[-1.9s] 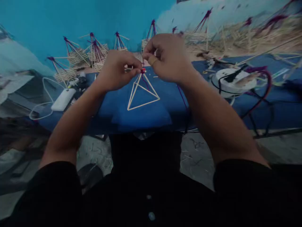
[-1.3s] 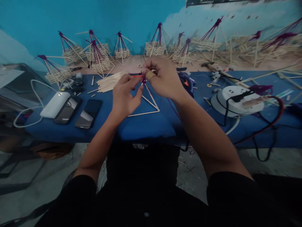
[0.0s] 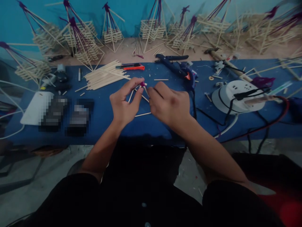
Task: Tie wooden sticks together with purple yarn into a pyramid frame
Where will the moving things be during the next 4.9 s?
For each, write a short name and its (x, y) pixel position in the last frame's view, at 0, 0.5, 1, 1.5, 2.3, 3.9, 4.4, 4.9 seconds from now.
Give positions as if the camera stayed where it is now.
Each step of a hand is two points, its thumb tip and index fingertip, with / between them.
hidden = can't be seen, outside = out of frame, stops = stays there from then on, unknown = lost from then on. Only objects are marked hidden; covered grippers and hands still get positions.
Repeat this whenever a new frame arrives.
purple yarn strand: (143, 85) (142, 86) (146, 92) (146, 99) (144, 100) hidden (133, 74) (141, 54)
left hand: (142, 87)/(144, 80) (142, 87)/(144, 81) (139, 89)/(141, 82) (144, 102)/(145, 99) (145, 105)/(147, 107) (141, 93)/(146, 93) (139, 92)/(143, 93) (140, 92)/(142, 96)
right hand: (148, 94)/(143, 96) (149, 90)/(145, 96) (148, 98)/(143, 102) (145, 103)/(144, 105) (147, 98)/(149, 99) unknown

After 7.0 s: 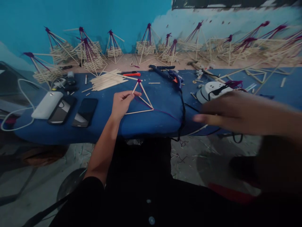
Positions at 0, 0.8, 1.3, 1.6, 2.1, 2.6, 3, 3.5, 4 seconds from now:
purple yarn strand: (163, 111) (141, 91) (155, 85) (156, 62) (143, 82) (144, 85) (145, 87) (143, 90) (152, 101)
left hand: (134, 95)/(140, 94) (136, 95)/(138, 97) (139, 93)/(140, 96) (138, 94)/(140, 97) (139, 94)/(140, 97) (137, 95)/(140, 97) (145, 94)/(145, 98) (139, 84)/(145, 90) (137, 94)/(138, 99)
right hand: (143, 135)/(139, 124) (143, 95)/(152, 99) (154, 82)/(173, 86) (153, 55)/(173, 59) (137, 77)/(151, 78) (142, 86)/(151, 87) (139, 88)/(151, 92) (137, 94)/(147, 98) (151, 75)/(151, 81)

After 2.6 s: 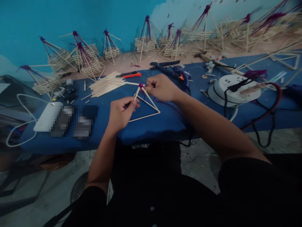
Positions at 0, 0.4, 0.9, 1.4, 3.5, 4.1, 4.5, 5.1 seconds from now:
purple yarn strand: (145, 87) (146, 89) (144, 93) (155, 105) hidden (167, 87) (159, 93) (153, 99)
left hand: (137, 101)/(141, 103) (146, 99)/(147, 103) (139, 89)/(146, 94) (137, 99)/(139, 104) (142, 88)/(142, 80) (144, 88)/(143, 85) (143, 87)/(142, 84) (140, 89)/(146, 84)
right hand: (143, 89)/(153, 90) (139, 92)/(153, 95) (138, 98)/(150, 101) (152, 77)/(152, 83) unknown

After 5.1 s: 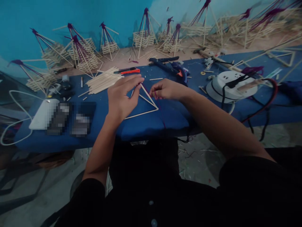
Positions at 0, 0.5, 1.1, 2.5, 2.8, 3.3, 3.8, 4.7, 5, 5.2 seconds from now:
purple yarn strand: (152, 96) (169, 95) (187, 87) (156, 105) (154, 104) (153, 105) (140, 109) (148, 84) stops
right hand: (150, 96)/(151, 97) (176, 96)/(165, 94) (192, 86)/(190, 85) (147, 106)/(150, 99) (151, 103)/(149, 93) (151, 103)/(147, 93) (135, 108)/(149, 84) (141, 67)/(147, 80) (136, 73)/(143, 82) (141, 81)/(146, 87)

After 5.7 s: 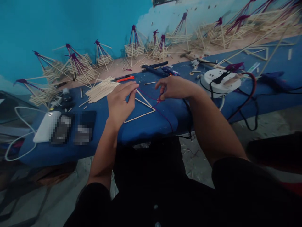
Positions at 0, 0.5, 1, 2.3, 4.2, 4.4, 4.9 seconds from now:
purple yarn strand: (159, 100) (160, 97) (153, 101) (146, 107) (159, 118) (159, 118) (138, 89)
right hand: (159, 100)/(155, 92) (161, 100)/(161, 90) (153, 98)/(153, 97) (146, 105)/(139, 109) (228, 137)/(226, 117) (159, 107)/(161, 92) (141, 89)/(138, 92)

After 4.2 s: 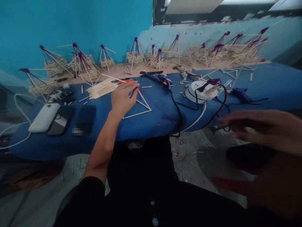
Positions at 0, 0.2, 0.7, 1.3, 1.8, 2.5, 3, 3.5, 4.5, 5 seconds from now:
purple yarn strand: (158, 110) (158, 110) (140, 86) (137, 83) (137, 82) (139, 88) (137, 91) (135, 93) (137, 97) (123, 122)
left hand: (138, 88)/(140, 85) (136, 88)/(139, 85) (137, 88)/(141, 87) (137, 89)/(137, 78) (138, 89)/(131, 72) (136, 90)/(140, 86) (133, 93)/(139, 85) (124, 93)/(122, 92) (131, 96)/(131, 96) (112, 146)/(110, 148)
right hand: (206, 123)/(205, 109) (157, 101)/(159, 90) (142, 87)/(139, 90) (135, 79)/(137, 82) (134, 79)/(135, 82) (139, 90)/(139, 89) (137, 97)/(136, 95) (132, 99)/(135, 97) (138, 79)/(139, 81) (133, 87)/(133, 87)

